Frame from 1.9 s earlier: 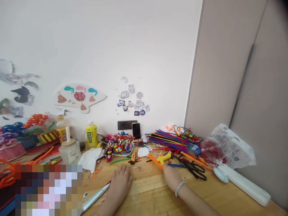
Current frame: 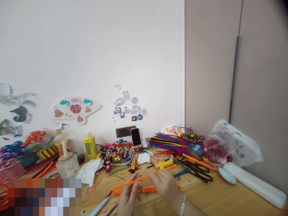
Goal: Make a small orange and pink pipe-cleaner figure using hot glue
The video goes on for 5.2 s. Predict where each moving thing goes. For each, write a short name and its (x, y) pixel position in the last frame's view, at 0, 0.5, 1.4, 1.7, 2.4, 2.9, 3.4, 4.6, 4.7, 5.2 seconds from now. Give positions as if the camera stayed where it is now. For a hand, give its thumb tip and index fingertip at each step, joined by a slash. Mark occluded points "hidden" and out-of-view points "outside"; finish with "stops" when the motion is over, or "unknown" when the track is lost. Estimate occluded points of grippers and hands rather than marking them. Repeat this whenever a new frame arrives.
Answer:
single orange pipe cleaner: (144, 178) (144, 175) (145, 201) (149, 202) (153, 206) (153, 208) (146, 207) (147, 208) (147, 208) (144, 208)
left hand: (138, 182)/(140, 179) (133, 177)/(137, 180) (145, 185)/(144, 196) (152, 192)/(149, 204) (154, 195)/(152, 211) (154, 197)/outside (145, 188)/(151, 199) (148, 189)/(152, 202) (148, 190)/(151, 203) (146, 189)/(147, 201)
right hand: (152, 176)/(149, 176) (161, 160)/(160, 155) (145, 189)/(142, 181) (144, 183)/(146, 186) (144, 184)/(145, 186) (144, 190)/(145, 190) (146, 183)/(149, 185) (150, 184)/(148, 188) (150, 184)/(148, 188) (148, 181)/(149, 186)

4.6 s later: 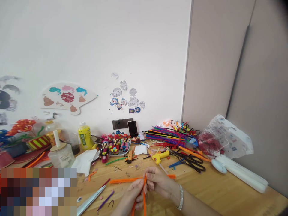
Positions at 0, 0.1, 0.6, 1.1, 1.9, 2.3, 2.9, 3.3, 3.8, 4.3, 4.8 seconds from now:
single orange pipe cleaner: (144, 196) (144, 196) (140, 196) (140, 193) (151, 172) (151, 169) (151, 168) (152, 169) (151, 168) (149, 166) (145, 180)
left hand: (145, 179)/(148, 191) (145, 179)/(147, 191) (143, 178)/(143, 189) (144, 179)/(144, 192) (144, 191)/(144, 200) (141, 184)/(142, 196) (139, 181)/(140, 184) (141, 181)/(141, 187) (140, 182)/(141, 188) (141, 174)/(139, 186) (140, 173)/(139, 174)
right hand: (147, 174)/(145, 177) (147, 174)/(145, 177) (146, 171)/(146, 176) (151, 162)/(151, 167) (159, 151)/(160, 154) (161, 150)/(162, 153) (163, 149)/(163, 151) (162, 150)/(163, 152) (162, 150)/(163, 151) (158, 153)/(157, 153) (146, 169)/(147, 171)

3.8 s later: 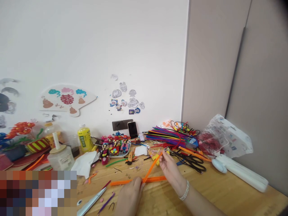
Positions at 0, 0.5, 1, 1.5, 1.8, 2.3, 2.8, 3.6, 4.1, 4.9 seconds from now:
single orange pipe cleaner: (151, 169) (150, 167) (146, 181) (146, 183) (142, 179) (146, 177) (142, 180) (145, 176) (145, 173) (145, 173)
left hand: (141, 184)/(141, 190) (142, 175)/(140, 188) (140, 174)/(139, 175) (145, 178)/(143, 181) (144, 180)/(143, 184) (142, 177)/(143, 183) (142, 178)/(140, 189) (141, 176)/(137, 188) (140, 176)/(138, 187) (144, 179)/(146, 187)
right hand: (163, 150)/(163, 152) (158, 154)/(157, 154) (146, 171)/(147, 172) (144, 179)/(145, 182) (143, 181)/(144, 182) (142, 179)/(144, 181) (140, 183)/(144, 186) (147, 174)/(148, 177) (148, 169)/(148, 171) (147, 167)/(143, 175)

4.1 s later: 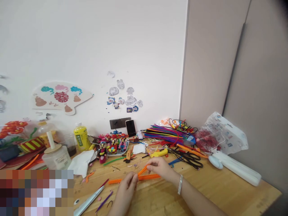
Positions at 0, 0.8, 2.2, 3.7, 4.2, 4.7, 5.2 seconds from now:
single orange pipe cleaner: (143, 171) (143, 171) (144, 173) (144, 173) (141, 183) stops
left hand: (138, 174)/(136, 185) (142, 177)/(144, 185) (142, 178)/(141, 188) (141, 177)/(143, 189) (139, 175)/(143, 195) (140, 178)/(143, 192) (141, 180)/(143, 192)
right hand: (146, 168)/(146, 169) (145, 165)/(141, 173) (148, 162)/(141, 173) (141, 171)/(141, 174) (141, 178)/(142, 181) (143, 179)/(140, 181) (140, 175)/(142, 179)

